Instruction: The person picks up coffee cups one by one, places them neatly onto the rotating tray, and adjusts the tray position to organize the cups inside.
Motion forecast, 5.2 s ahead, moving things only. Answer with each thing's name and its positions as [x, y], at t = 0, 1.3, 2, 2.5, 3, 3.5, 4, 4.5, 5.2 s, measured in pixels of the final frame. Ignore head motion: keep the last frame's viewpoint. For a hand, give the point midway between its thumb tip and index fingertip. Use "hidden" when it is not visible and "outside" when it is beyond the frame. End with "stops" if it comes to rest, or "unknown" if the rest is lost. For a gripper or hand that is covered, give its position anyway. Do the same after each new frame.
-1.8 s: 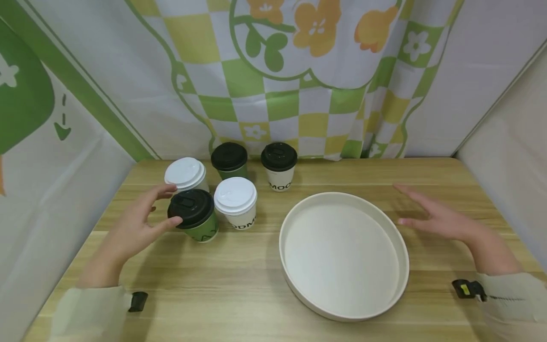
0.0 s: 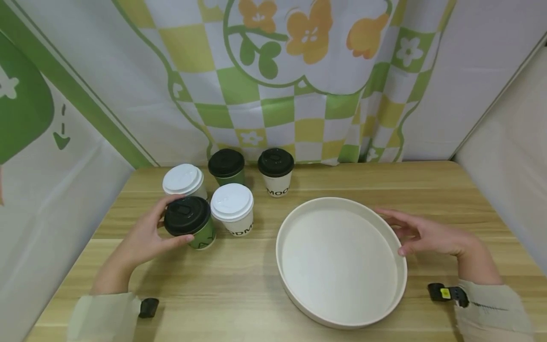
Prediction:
green coffee cup with black lid: [191, 221] [182, 214] [195, 226] [208, 231] [228, 230] [258, 231] [291, 239] [317, 250] [338, 273]
left hand: [185, 214] [176, 208] [189, 219] [201, 225] [220, 226] [250, 229] [282, 235] [308, 247] [330, 270]

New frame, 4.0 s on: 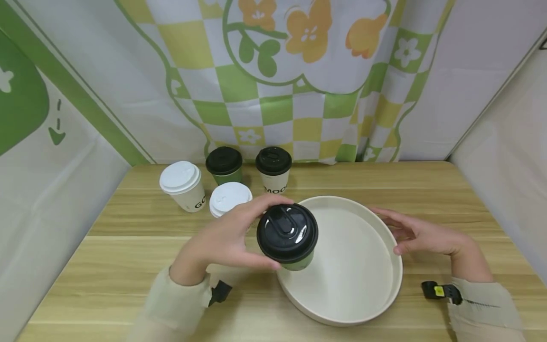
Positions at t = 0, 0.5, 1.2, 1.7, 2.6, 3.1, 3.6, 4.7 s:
green coffee cup with black lid: [288, 237] [314, 249] [335, 272] [340, 281] [342, 285] stops
left hand: [279, 233] [305, 245] [326, 268] [331, 278] [334, 284] [328, 277] [312, 260] [263, 209]

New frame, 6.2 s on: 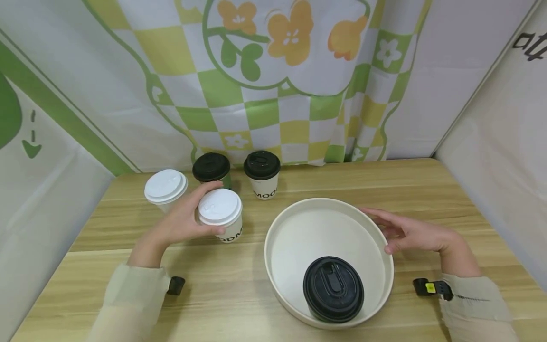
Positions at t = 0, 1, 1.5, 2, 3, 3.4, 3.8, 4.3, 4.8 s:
green coffee cup with black lid: [333, 289] [333, 289] [333, 289] [333, 289] [327, 286] [324, 286] [321, 286] stops
white coffee cup with white lid: [222, 215] [221, 215] [220, 214] [217, 216] [223, 223] [226, 230] [229, 235] stops
left hand: [217, 205] [216, 208] [214, 207] [212, 208] [217, 215] [221, 223] [223, 228] stops
right hand: [362, 227] [363, 227] [362, 227] [363, 227] [367, 232] [367, 234] [367, 237] [370, 235] [346, 207]

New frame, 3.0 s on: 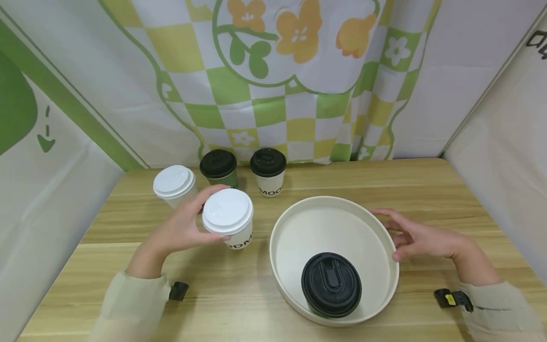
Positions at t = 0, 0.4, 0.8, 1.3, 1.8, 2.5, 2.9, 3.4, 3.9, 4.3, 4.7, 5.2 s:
green coffee cup with black lid: [332, 284] [329, 284] [326, 283] [323, 282] [322, 282] [322, 282] [317, 280] [306, 272] [301, 266] [297, 263] [294, 258] [292, 250]
white coffee cup with white lid: [230, 218] [234, 225] [237, 230] stops
left hand: [224, 211] [227, 219] [230, 223] [233, 226] stops
right hand: [372, 231] [373, 233] [373, 235] [376, 234] [352, 206] [341, 209] [346, 212] [357, 218] [363, 224] [367, 228] [371, 233] [373, 239]

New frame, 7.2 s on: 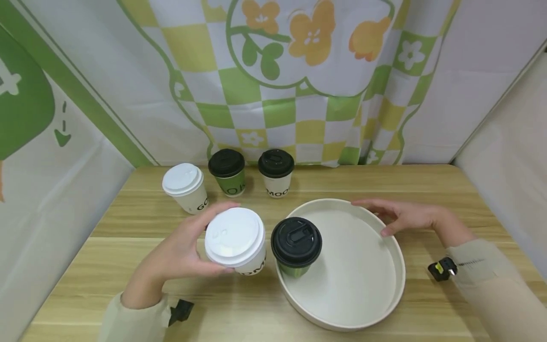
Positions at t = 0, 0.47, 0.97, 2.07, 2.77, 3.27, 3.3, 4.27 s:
green coffee cup with black lid: [297, 247] [296, 239] [296, 234] [299, 226] stops
white coffee cup with white lid: [236, 240] [240, 243] [246, 247] [282, 257] [298, 267] [308, 275] [308, 275] [314, 278]
left hand: [230, 235] [235, 239] [241, 241] [275, 254] [290, 263] [300, 271] [300, 271] [306, 275]
right hand: [357, 216] [366, 223] [371, 230] [377, 238] stops

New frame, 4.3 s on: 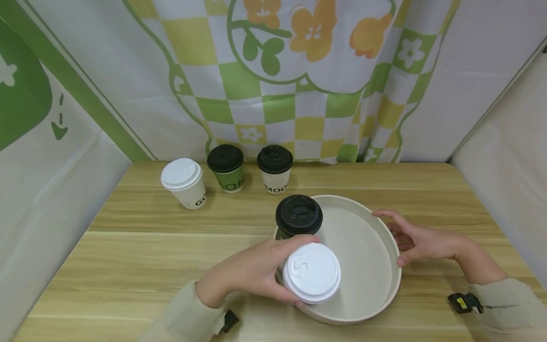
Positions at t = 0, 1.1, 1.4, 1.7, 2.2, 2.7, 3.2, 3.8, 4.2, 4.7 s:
left hand: [305, 270] [283, 258] [263, 248] [251, 229] [235, 208] [211, 186] [194, 170] [188, 172] [184, 174] [181, 176]

